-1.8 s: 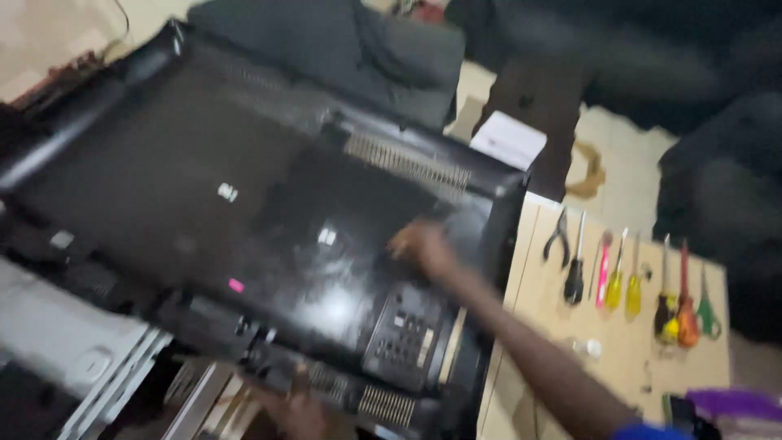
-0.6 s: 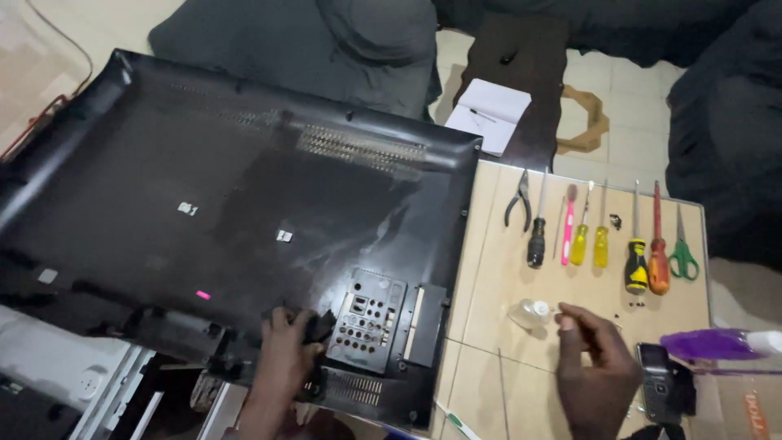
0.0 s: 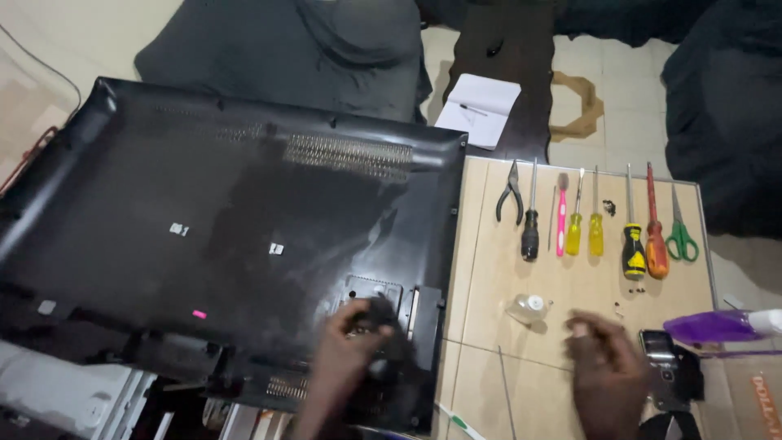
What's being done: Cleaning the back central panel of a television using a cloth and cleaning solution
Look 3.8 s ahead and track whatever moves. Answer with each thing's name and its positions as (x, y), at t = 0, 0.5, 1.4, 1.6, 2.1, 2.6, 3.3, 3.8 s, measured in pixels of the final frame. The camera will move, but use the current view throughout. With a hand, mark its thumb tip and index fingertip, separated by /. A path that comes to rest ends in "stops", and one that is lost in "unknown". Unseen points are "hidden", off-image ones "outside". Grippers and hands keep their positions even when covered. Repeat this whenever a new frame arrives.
black cleaning cloth: (389, 336) (385, 287) (377, 261) (380, 258) (391, 265) (360, 256) (375, 335) (378, 341)
left hand: (381, 337)/(378, 310) (371, 302)/(377, 293) (372, 276)/(378, 257) (361, 279)/(376, 256) (369, 277)/(373, 270) (342, 264)/(350, 261) (360, 343)/(373, 314) (357, 356)/(376, 320)
right hand: (573, 340)/(570, 317) (384, 376)/(397, 343) (375, 346)/(384, 317) (372, 346)/(380, 315) (371, 346)/(380, 319) (371, 348)/(382, 321) (370, 348)/(381, 319) (368, 374)/(388, 334)

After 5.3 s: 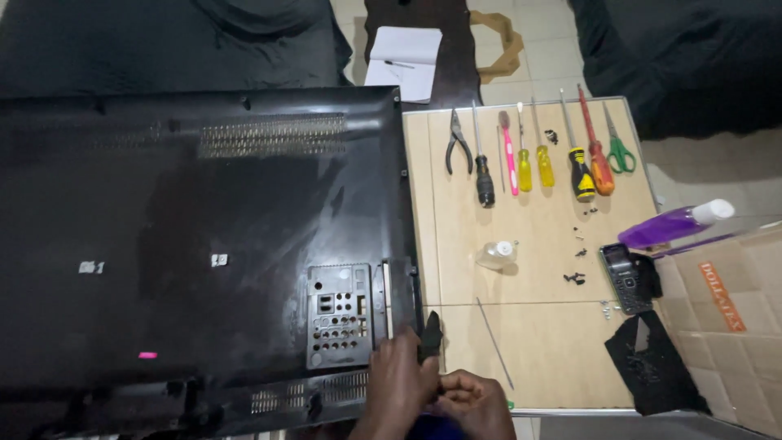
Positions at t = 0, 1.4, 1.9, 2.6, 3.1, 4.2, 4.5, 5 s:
black cleaning cloth: (430, 340) (448, 397) (413, 354) (382, 344) (363, 359) (378, 333) (390, 331) (429, 326)
small clear bottle with white cap: (496, 254) (496, 254) (496, 254) (496, 254) (496, 254) (496, 254) (512, 270) (485, 317)
left hand: (424, 360)/(416, 351) (435, 408)/(429, 394) (413, 384)/(409, 349) (383, 358)/(376, 330) (349, 362)/(343, 333) (379, 353)/(382, 329) (396, 356)/(389, 323) (435, 356)/(434, 317)
right hand: (438, 405)/(435, 391) (463, 402)/(453, 391) (469, 387)/(458, 378) (468, 391)/(460, 377) (514, 354)/(531, 346) (500, 287)/(528, 249) (491, 297)/(502, 269) (489, 341)/(468, 310)

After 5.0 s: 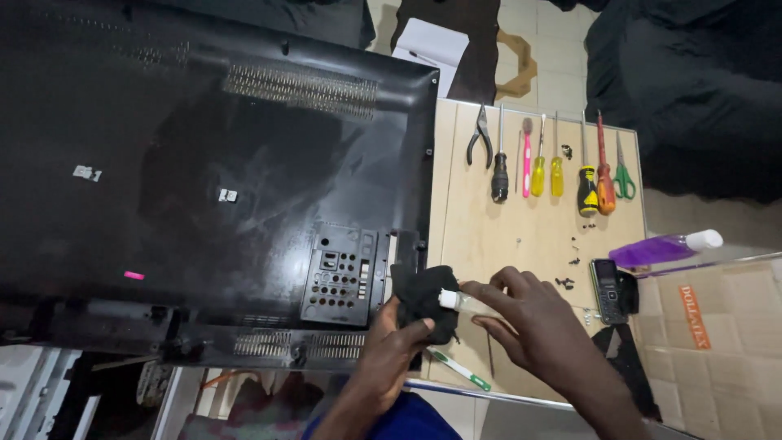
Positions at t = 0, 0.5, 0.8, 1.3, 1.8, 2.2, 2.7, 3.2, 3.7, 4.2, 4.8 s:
black cleaning cloth: (424, 301) (437, 304) (431, 300) (430, 302) (370, 303) (358, 306) (375, 318) (387, 327) (404, 335) stops
small clear bottle with white cap: (470, 306) (481, 307) (496, 306) (491, 309) (551, 279) (560, 279) stops
thin metal rod: (490, 353) (490, 353) (490, 353) (490, 353) (490, 353) (490, 353) (487, 319) (504, 318) (484, 325) (474, 317) (456, 319)
left hand: (427, 329)/(428, 294) (434, 326)/(434, 302) (429, 322)/(427, 299) (427, 322)/(428, 302) (368, 323)/(374, 298) (355, 326)/(362, 304) (371, 333)/(376, 309) (381, 348)/(376, 313) (380, 359)/(402, 316) (392, 338)/(396, 341) (386, 334)/(386, 315)
right hand: (480, 323)/(464, 292) (490, 321)/(474, 295) (504, 328)/(489, 295) (498, 332)/(483, 297) (537, 292)/(555, 271) (545, 302)/(575, 275) (485, 346)/(493, 354) (490, 336)/(505, 323) (459, 350)/(465, 336) (450, 346)/(455, 333) (442, 338)/(442, 335)

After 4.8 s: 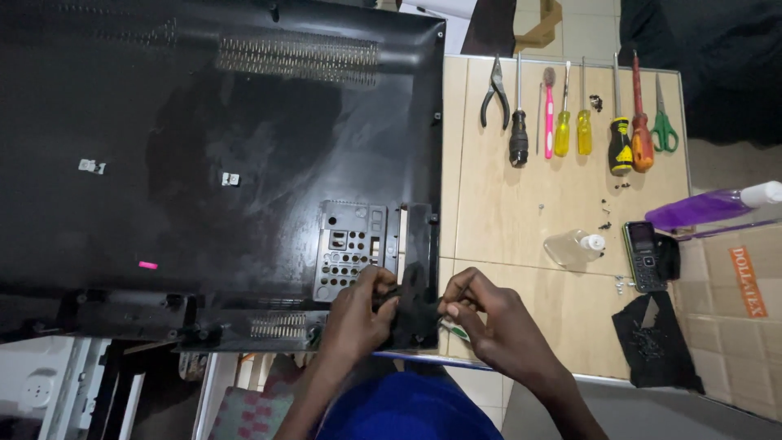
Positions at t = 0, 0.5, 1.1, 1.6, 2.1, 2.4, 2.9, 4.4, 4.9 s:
black cleaning cloth: (413, 312) (407, 300) (412, 294) stops
left hand: (392, 306)/(392, 286) (419, 363)/(412, 318) (414, 357)/(420, 325) (413, 354)/(423, 321) (417, 354)/(421, 319) (418, 352)/(422, 323) (417, 352)/(422, 325) (413, 353)/(422, 326) (416, 361)/(412, 304)
right hand: (450, 311)/(450, 307) (444, 324)/(442, 320) (448, 339)/(438, 332) (451, 337)/(446, 332) (452, 342)/(448, 335) (449, 343)/(445, 337) (449, 355)/(441, 349) (460, 339)/(460, 335) (455, 339)/(450, 331)

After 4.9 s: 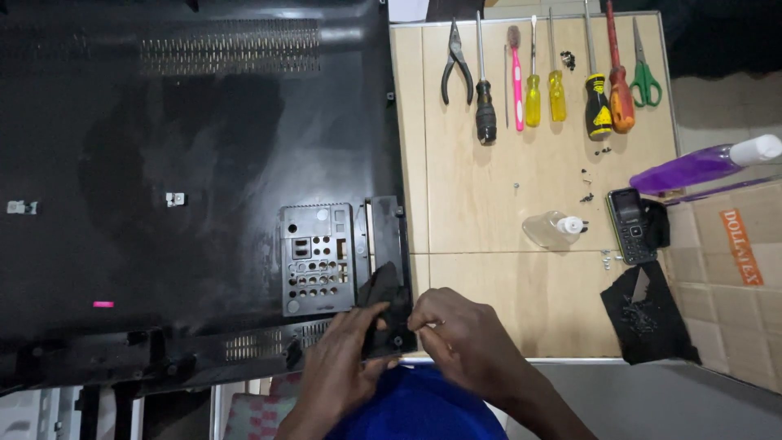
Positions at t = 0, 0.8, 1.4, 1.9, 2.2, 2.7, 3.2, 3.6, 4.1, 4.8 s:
left hand: (395, 363)/(384, 305) (391, 361)/(391, 317) (377, 359)/(389, 320) (376, 362)/(395, 325) (376, 362)/(392, 323) (378, 361)/(395, 323) (383, 357)/(398, 323) (381, 357)/(398, 322) (381, 357)/(398, 323) (377, 363)/(399, 330)
right hand: (427, 338)/(419, 331) (425, 337)/(419, 335) (430, 347)/(430, 342) (424, 339)/(424, 335) (427, 345)/(430, 333) (425, 340)/(429, 336) (426, 340)/(428, 338) (426, 341)/(424, 344) (423, 348)/(425, 346) (437, 341)/(436, 340)

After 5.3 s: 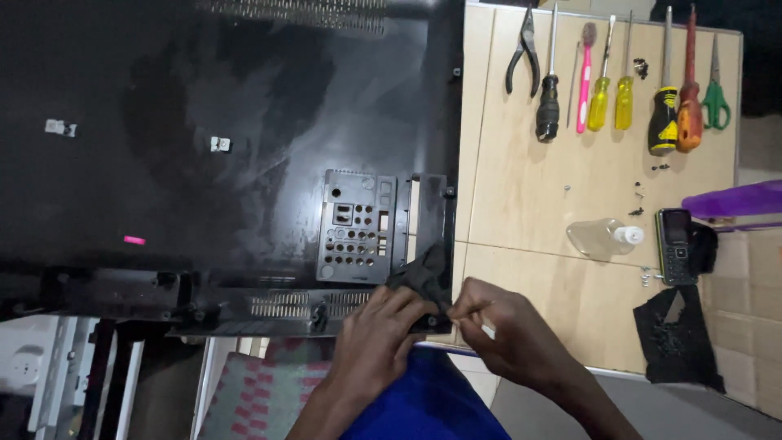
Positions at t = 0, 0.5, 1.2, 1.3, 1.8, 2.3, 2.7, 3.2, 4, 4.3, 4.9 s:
black cleaning cloth: (423, 276) (428, 273) (424, 271) (426, 268) (423, 280) (403, 286) (401, 291) (413, 296) stops
black television back panel: (159, 138) (159, 138) (159, 138) (159, 138) (137, 132) (97, 127) (74, 139) (82, 143) (80, 143) (82, 148) (94, 152)
left hand: (408, 340)/(432, 309) (413, 339)/(434, 307) (411, 337)/(434, 307) (409, 338)/(436, 307) (404, 341)/(430, 309) (400, 340)/(418, 314) (397, 351)/(417, 319) (391, 355)/(411, 315) (393, 360)/(414, 316) (393, 358)/(414, 315) (392, 354)/(411, 304)
right hand: (464, 325)/(464, 326) (466, 327)/(464, 328) (468, 321)/(463, 323) (462, 318)/(463, 320) (459, 323)/(460, 322) (441, 324)/(442, 326) (435, 336)/(433, 338) (438, 341)/(436, 345) (435, 342)/(435, 345) (432, 365)/(434, 368) (442, 342)/(457, 352)

